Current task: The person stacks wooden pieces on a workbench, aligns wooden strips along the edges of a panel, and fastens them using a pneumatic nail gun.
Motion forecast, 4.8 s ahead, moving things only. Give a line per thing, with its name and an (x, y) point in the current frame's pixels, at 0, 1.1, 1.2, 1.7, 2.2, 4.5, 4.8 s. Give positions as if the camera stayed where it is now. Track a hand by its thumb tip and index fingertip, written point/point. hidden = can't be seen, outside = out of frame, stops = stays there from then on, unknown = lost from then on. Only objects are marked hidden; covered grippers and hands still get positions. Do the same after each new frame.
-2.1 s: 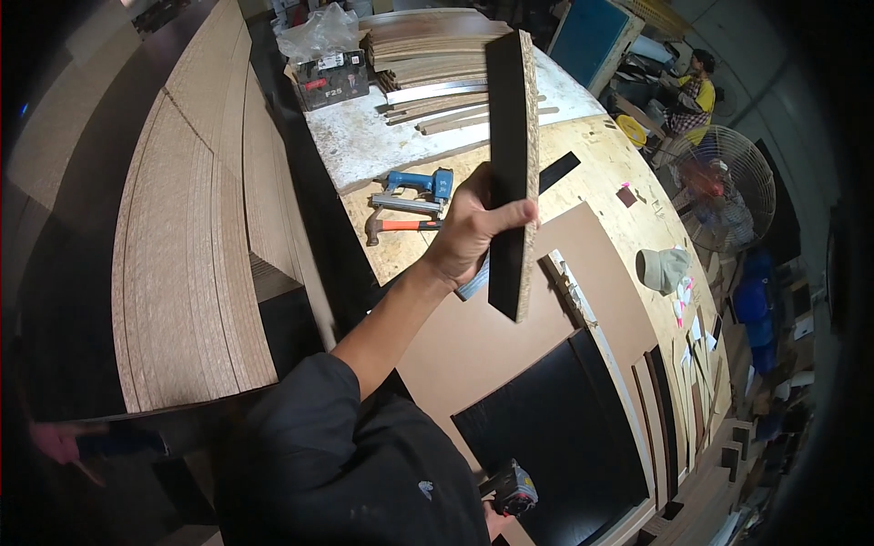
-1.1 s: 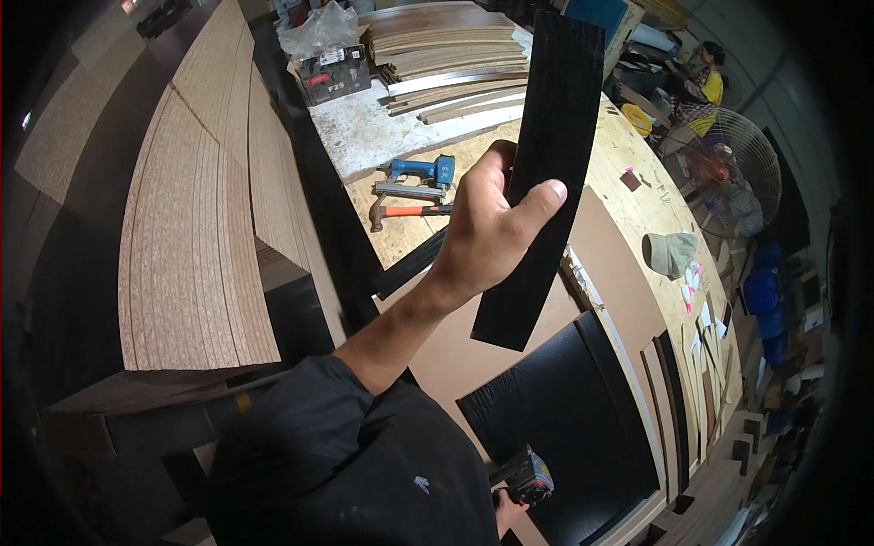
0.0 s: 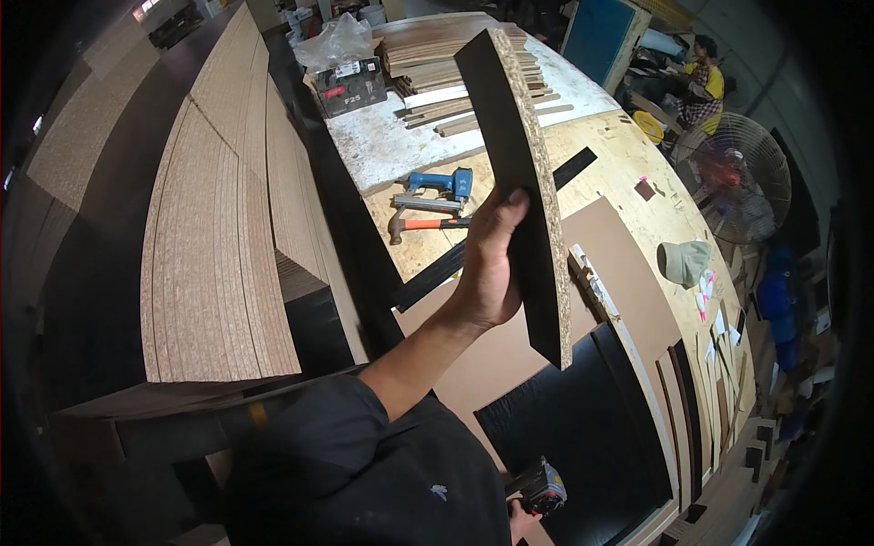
black laminated wooden strip: (526, 191) (521, 191) (519, 191) (517, 197) (522, 220) (501, 239) (501, 239)
grey pneumatic nail gun: (538, 487) (538, 491) (538, 491) (538, 489) (538, 490) outside outside
left hand: (509, 187)/(545, 203) (553, 232)/(537, 202) (558, 234)/(537, 203) (529, 223)/(521, 218) (506, 224)/(536, 221) unknown
right hand: (516, 501)/(530, 504) (506, 504)/(525, 503) (511, 501)/(528, 504) (509, 500)/(528, 499) (512, 503)/(531, 505) outside outside

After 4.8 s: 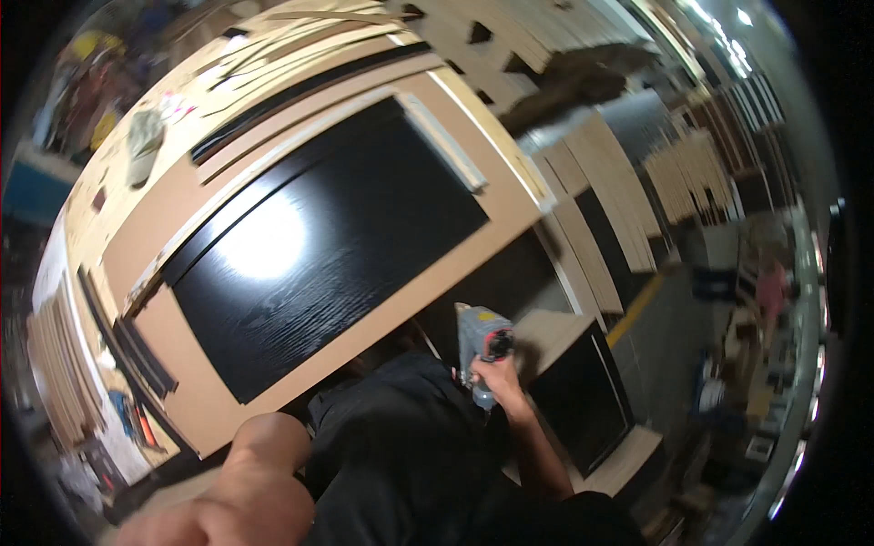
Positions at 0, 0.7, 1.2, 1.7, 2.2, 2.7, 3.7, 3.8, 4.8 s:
black laminated wooden strip: (148, 355) (148, 355) (156, 338) (234, 258) (503, 207) (698, 235) (706, 243) (707, 243) (734, 300)
grey pneumatic nail gun: (483, 344) (453, 353) (510, 341) (529, 175) (525, 179) (525, 179) (525, 179) (525, 179) hidden
right hand: (473, 365)/(474, 363) (452, 369)/(455, 352) (498, 350)/(498, 351) (512, 180)/(528, 172) (519, 192)/(514, 189) (667, 248)/(676, 225) (697, 250)/(694, 253) (698, 251)/(696, 252) (736, 312)/(733, 310)

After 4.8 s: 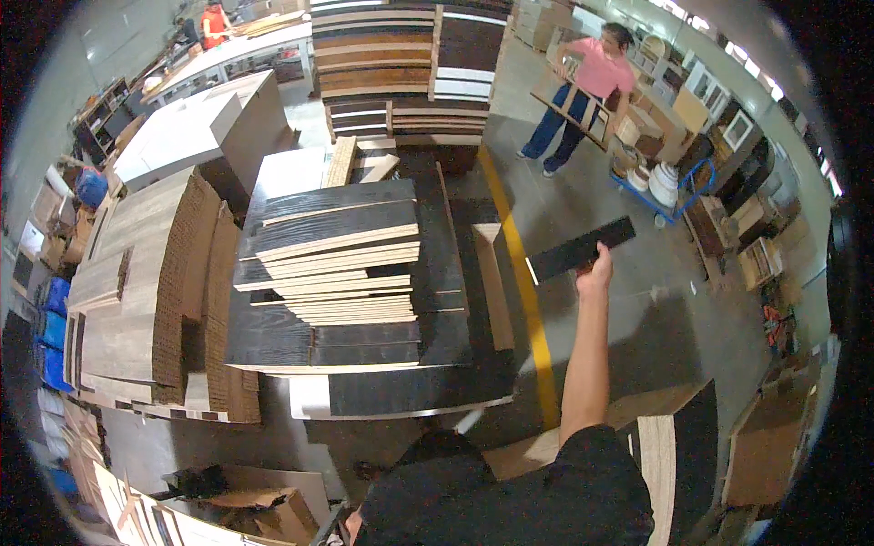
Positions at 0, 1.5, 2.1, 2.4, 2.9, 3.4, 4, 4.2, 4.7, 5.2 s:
black laminated wooden strip: (580, 250) (628, 232) (624, 229) (626, 232) (629, 239) (673, 264) (698, 303) (693, 301) (672, 291) (685, 296)
left hand: (363, 504)/(360, 506) (351, 467)/(358, 469) (353, 476)/(352, 480) (355, 477)/(357, 478) (350, 477)/(353, 477) (351, 482)/(357, 481) (344, 455)/(348, 458) (346, 461)/(346, 463) (352, 465)/(358, 466) (350, 462)/(351, 463)
right hand: (600, 242)/(593, 238) (625, 227)/(627, 226) (620, 226)/(621, 225) (620, 233)/(622, 234) (623, 237)/(622, 239) (659, 265)/(663, 267) (684, 307)/(685, 310) (679, 306)/(680, 311) (662, 292)/(662, 294) (682, 305)/(674, 298)

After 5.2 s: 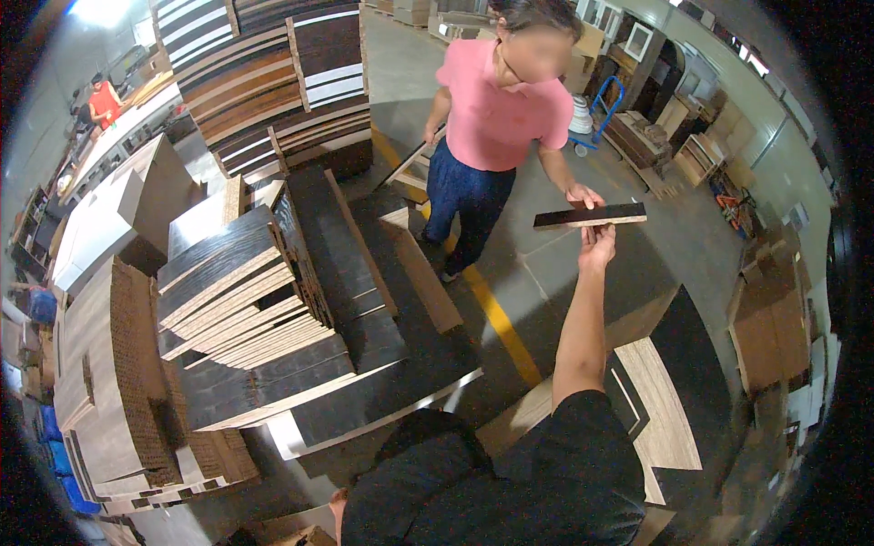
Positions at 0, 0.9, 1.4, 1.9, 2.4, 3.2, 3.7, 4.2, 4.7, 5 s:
black laminated wooden strip: (590, 216) (457, 219) stops
right hand: (613, 224)/(603, 220) (483, 389)/(484, 393) (460, 383)/(459, 389) (454, 398)/(457, 401) (470, 395)/(469, 399) (458, 398)/(459, 399) (456, 393)/(459, 399) (520, 266)/(501, 271) (468, 268)/(464, 270) (460, 300)/(456, 304)

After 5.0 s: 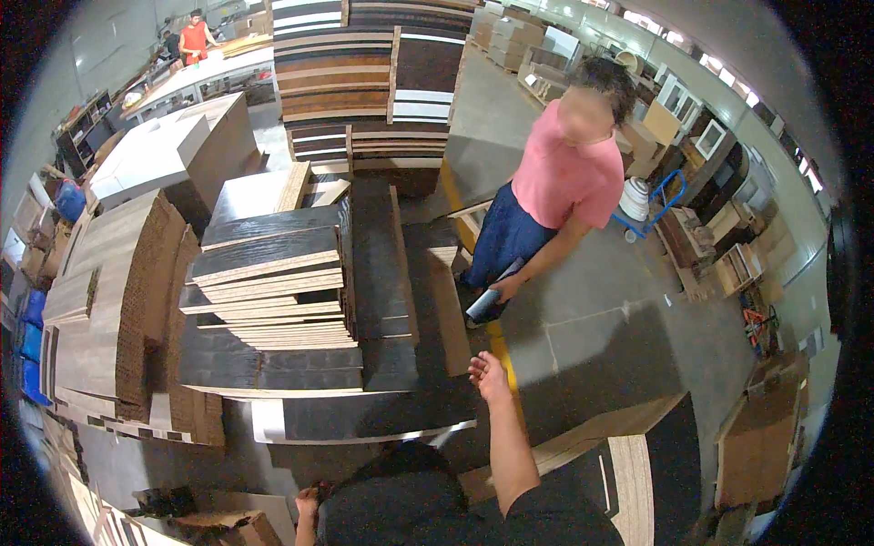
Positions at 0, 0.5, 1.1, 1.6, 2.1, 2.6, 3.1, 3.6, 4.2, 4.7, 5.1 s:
stack of black laminated strips: (270, 280) (270, 280) (270, 280) (270, 280) (270, 280) (270, 280) (280, 283) (279, 277) (290, 282) (300, 281) (270, 280)
left hand: (316, 485)/(316, 488) (314, 484)/(317, 488) (314, 487)/(318, 490) (320, 491)/(317, 490) (315, 491)/(312, 491) (231, 427)/(227, 424) (195, 263)/(209, 263) (213, 259)/(233, 258) (214, 255)/(247, 258) (208, 262)/(242, 261) (198, 354)/(218, 358)
right hand: (485, 352)/(480, 354) (463, 442)/(460, 446) (447, 429)/(445, 433) (447, 433)/(446, 438) (440, 420)/(440, 425) (435, 337)/(426, 349) (376, 210)/(364, 227) (367, 217)/(355, 233) (374, 227)/(349, 234) (387, 236)/(369, 242) (441, 367)/(436, 371)

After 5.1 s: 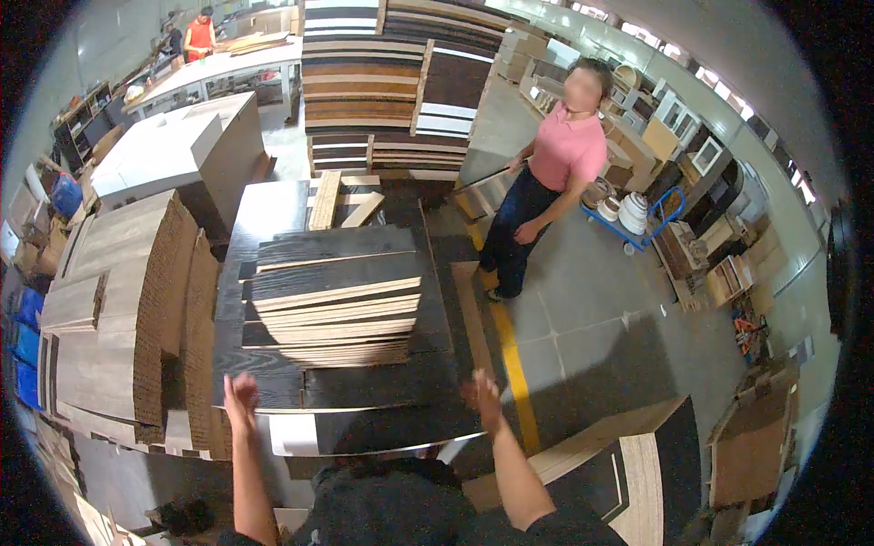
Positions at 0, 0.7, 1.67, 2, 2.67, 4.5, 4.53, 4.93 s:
stack of black laminated strips: (332, 303) (332, 303) (332, 303) (332, 303) (332, 303) (364, 307) stops
left hand: (246, 368)/(267, 371) (462, 416)/(455, 408) (653, 451)/(641, 467) (443, 428)/(437, 427) (360, 471)/(353, 465) (270, 286)/(300, 290) (269, 282)/(299, 289) (278, 268)/(313, 273)
right hand: (499, 383)/(490, 386) (497, 446)/(493, 452) (501, 462)/(493, 469) (493, 444)/(486, 452) (492, 451)/(487, 459) (438, 289)/(427, 282) (438, 287)/(427, 281) (453, 260)/(429, 280)

